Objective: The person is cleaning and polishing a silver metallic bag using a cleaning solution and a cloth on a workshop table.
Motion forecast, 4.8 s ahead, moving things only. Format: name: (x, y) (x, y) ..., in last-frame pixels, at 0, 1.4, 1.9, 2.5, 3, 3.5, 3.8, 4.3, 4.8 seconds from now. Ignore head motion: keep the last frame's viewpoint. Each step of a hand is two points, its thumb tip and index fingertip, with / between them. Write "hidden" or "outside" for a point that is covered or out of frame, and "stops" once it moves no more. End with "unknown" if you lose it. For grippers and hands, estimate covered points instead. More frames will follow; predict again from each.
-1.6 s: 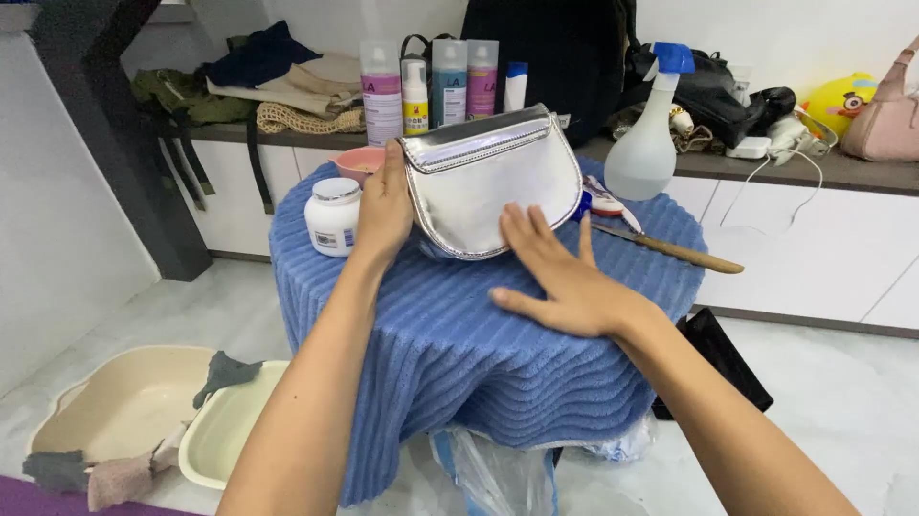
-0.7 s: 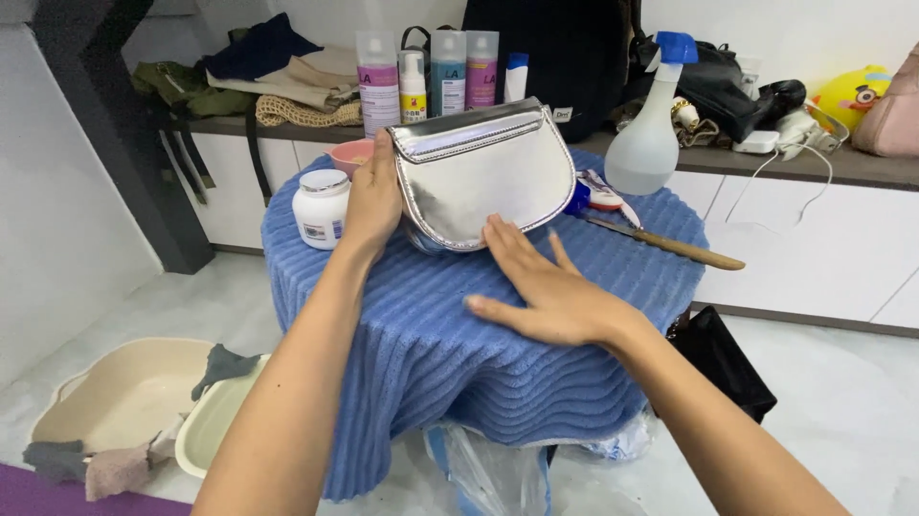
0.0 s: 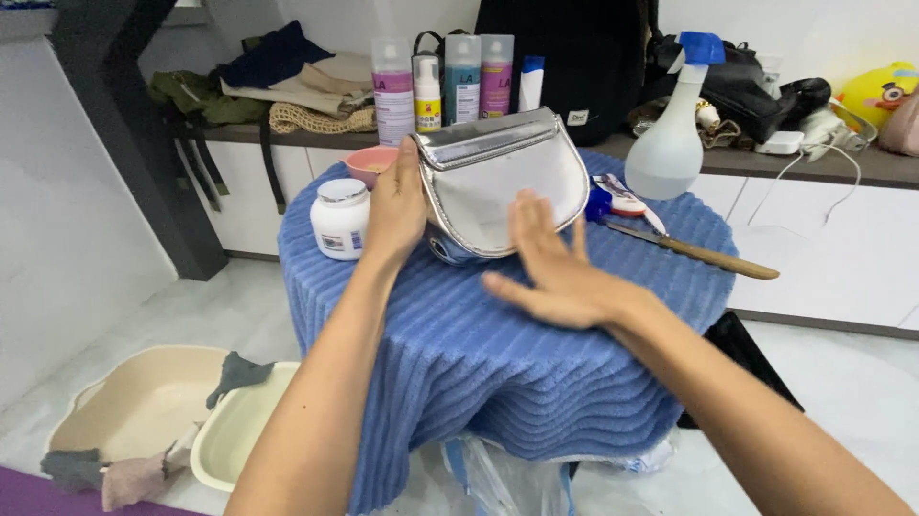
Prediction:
silver metallic handbag: (500, 185) (507, 183) (509, 183) (507, 184) (514, 183) (515, 185) (518, 183) (526, 196) (528, 193)
left hand: (415, 137)/(436, 150) (410, 136)/(428, 147) (409, 137)/(426, 150) (410, 139)/(431, 153) (417, 138)/(443, 150) (418, 145)/(442, 151) (420, 149)/(448, 165) (429, 145)/(460, 169) (438, 162)/(451, 182)
right hand: (474, 280)/(511, 206) (549, 221)/(567, 160) (532, 243)/(576, 174) (483, 312)/(495, 220) (438, 286)/(484, 183) (459, 187)/(540, 161) (413, 201)/(485, 167) (516, 130)/(595, 117) (337, 204)/(410, 157)

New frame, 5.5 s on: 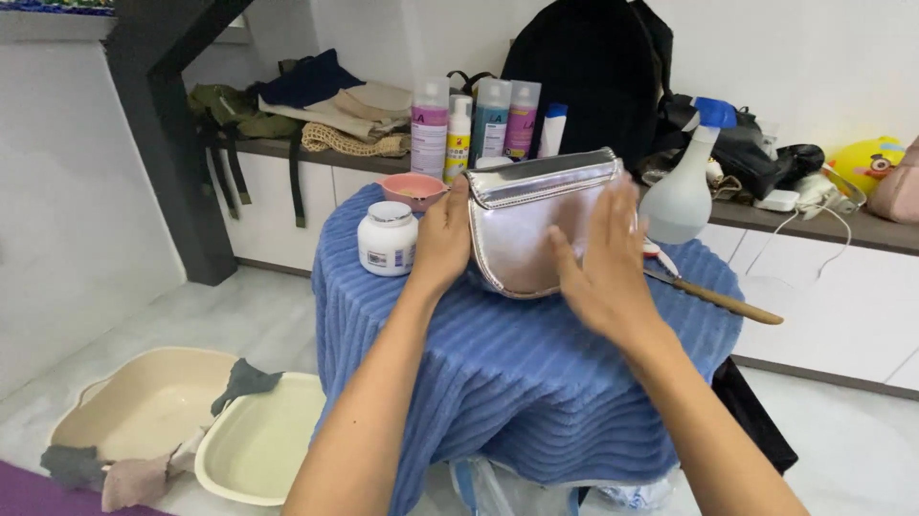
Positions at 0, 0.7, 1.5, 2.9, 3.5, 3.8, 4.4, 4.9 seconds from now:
left hand: (462, 174)/(481, 190) (466, 173)/(481, 183) (459, 171)/(471, 183) (484, 197)/(488, 191) (482, 198)/(493, 196) (482, 199)/(491, 199) (478, 191)/(472, 181) (467, 191)/(469, 184)
right hand: (549, 237)/(605, 187) (494, 333)/(510, 245) (485, 334)/(504, 265) (466, 319)/(508, 222) (510, 316)/(526, 253) (565, 230)/(594, 214) (527, 277)/(556, 217) (548, 255)/(566, 228)

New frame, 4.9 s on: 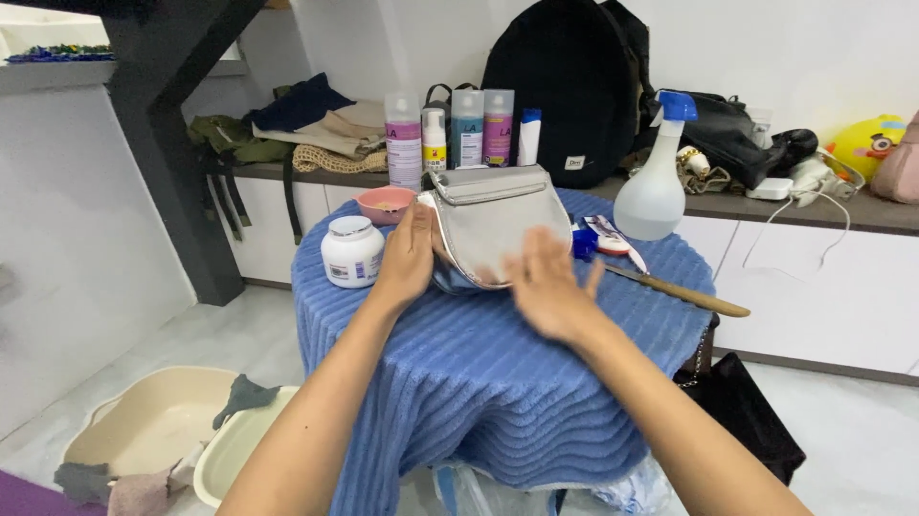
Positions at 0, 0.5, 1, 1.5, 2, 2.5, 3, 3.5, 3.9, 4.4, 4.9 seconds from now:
silver metallic handbag: (497, 226) (494, 228) (496, 225) (509, 235) (515, 251) (514, 235) (515, 235) (514, 235) (512, 236) (505, 237) (504, 234)
left hand: (419, 203)/(430, 195) (419, 201)/(428, 201) (420, 205)/(421, 206) (451, 215)/(449, 198) (437, 217)/(453, 221) (441, 207)/(444, 212) (444, 212)/(445, 212) (443, 214)/(442, 218) (443, 213)/(444, 214) (441, 213)/(442, 215) (433, 210)/(434, 210)
right hand: (504, 260)/(528, 232) (513, 261)/(546, 233) (490, 293)/(518, 239) (610, 242)/(635, 221) (560, 252)/(574, 233) (456, 392)/(441, 290) (453, 326)/(491, 235) (427, 309)/(457, 224) (472, 280)/(520, 210) (529, 236)/(598, 179) (424, 347)/(454, 251)

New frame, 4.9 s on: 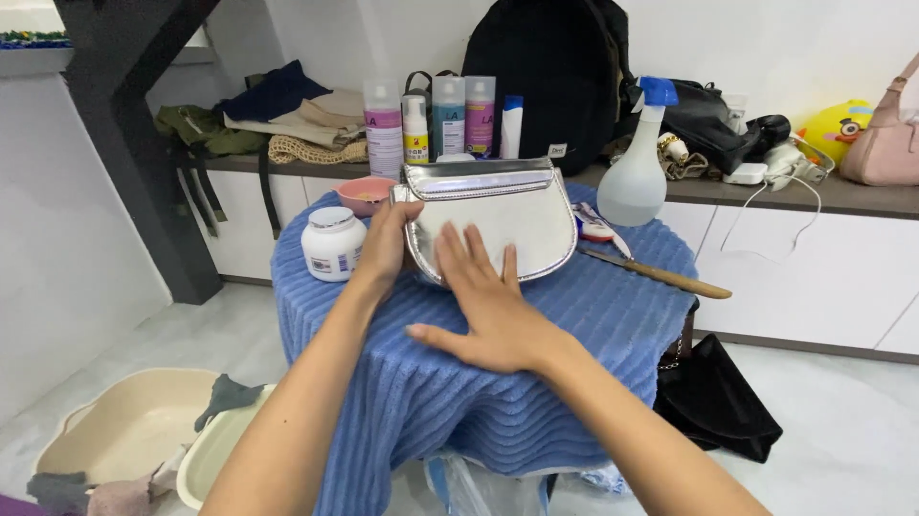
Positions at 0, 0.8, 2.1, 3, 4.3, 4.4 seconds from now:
left hand: (416, 200)/(416, 200) (421, 208)/(427, 201) (396, 192)/(421, 195) (404, 188)/(421, 184) (412, 188)/(432, 193) (414, 191)/(433, 197)
right hand: (410, 339)/(437, 241) (511, 267)/(531, 220) (369, 306)/(397, 220) (401, 276)/(476, 217) (553, 211)/(583, 172) (570, 198)/(581, 192)

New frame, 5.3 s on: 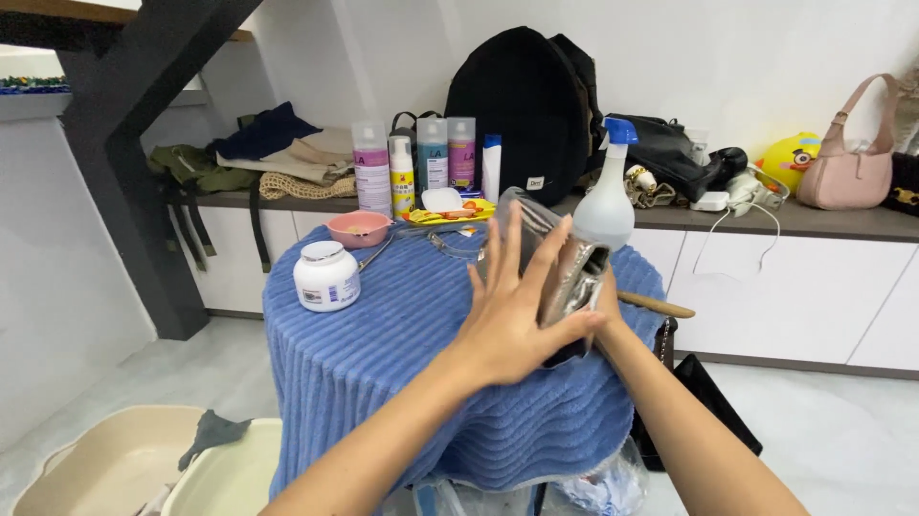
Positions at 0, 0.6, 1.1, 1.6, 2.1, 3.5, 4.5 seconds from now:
silver metallic handbag: (554, 277) (535, 279) (534, 268) (539, 254) (534, 253) (563, 248) (495, 203)
left hand: (602, 324)/(570, 220) (546, 371)/(523, 213) (563, 354)/(515, 217) (550, 341)/(543, 220) (534, 344)/(541, 228) (560, 289)/(580, 244) (404, 39)/(409, 65)
right hand: (556, 262)/(562, 257) (578, 247)/(558, 234) (595, 301)/(577, 227) (533, 302)/(564, 234) (528, 317)/(549, 239) (577, 296)/(589, 264) (597, 242)/(585, 241)

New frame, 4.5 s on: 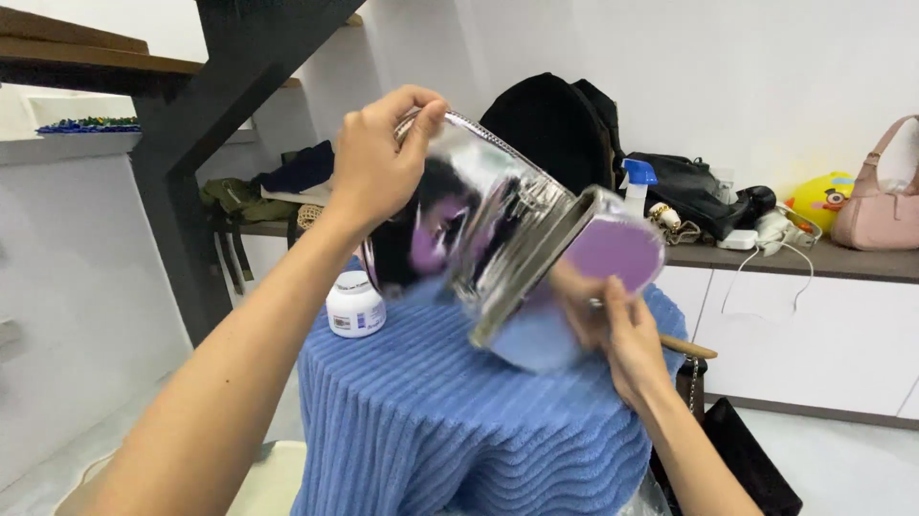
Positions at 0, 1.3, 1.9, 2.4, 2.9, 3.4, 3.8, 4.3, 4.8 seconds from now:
silver metallic handbag: (517, 241) (504, 253) (518, 284) (506, 277) (490, 316) (503, 323) (503, 320) (518, 263) (486, 326)
left hand: (440, 100)/(443, 120) (421, 158)/(401, 164) (422, 235)/(433, 215) (404, 224)/(422, 204) (409, 267)/(416, 251) (414, 270)/(420, 251) (416, 266)/(418, 247) (469, 176)/(427, 141) (446, 203)/(418, 181)
right hand: (615, 281)/(605, 279) (561, 327)/(593, 278) (612, 336)/(581, 338) (585, 337)/(571, 330) (521, 356)/(522, 316) (496, 458)/(463, 386) (490, 463)/(475, 362) (602, 290)/(619, 249) (587, 275)/(565, 284)

